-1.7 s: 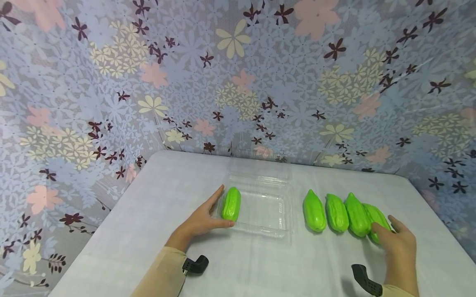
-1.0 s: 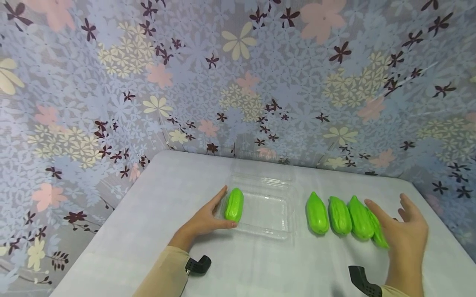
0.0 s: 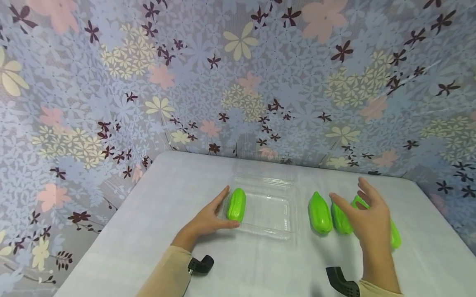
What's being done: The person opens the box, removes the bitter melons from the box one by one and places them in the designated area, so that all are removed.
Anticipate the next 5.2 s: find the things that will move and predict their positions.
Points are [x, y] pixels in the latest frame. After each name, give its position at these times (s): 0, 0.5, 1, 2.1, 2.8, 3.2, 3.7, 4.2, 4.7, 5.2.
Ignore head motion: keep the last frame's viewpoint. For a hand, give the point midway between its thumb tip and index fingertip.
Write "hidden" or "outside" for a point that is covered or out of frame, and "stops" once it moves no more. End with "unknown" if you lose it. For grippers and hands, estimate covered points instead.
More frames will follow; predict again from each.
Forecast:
right hand: [351, 184] [339, 184] [325, 184] [303, 187] [274, 198] [263, 203] [251, 203] [244, 202] stops

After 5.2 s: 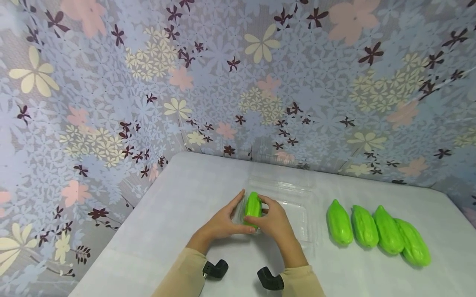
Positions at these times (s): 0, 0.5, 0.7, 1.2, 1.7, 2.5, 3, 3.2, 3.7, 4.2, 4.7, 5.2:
green bitter melon: [253, 209] [253, 208] [254, 207] [254, 206] [260, 200] [278, 196] [289, 195] [292, 195] [300, 201] [314, 209] [328, 219] [343, 238]
right hand: [257, 205] [257, 206] [257, 206] [259, 205] [264, 198] [282, 192] [294, 191] [297, 191] [304, 197] [318, 205] [333, 215] [348, 234]

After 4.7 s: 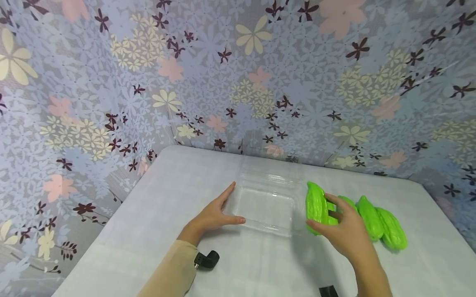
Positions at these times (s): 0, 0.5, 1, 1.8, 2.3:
green bitter melon: [316, 209] [329, 226] [338, 251] [336, 263] hidden
right hand: [320, 206] [334, 222] [340, 246] [339, 257] unknown

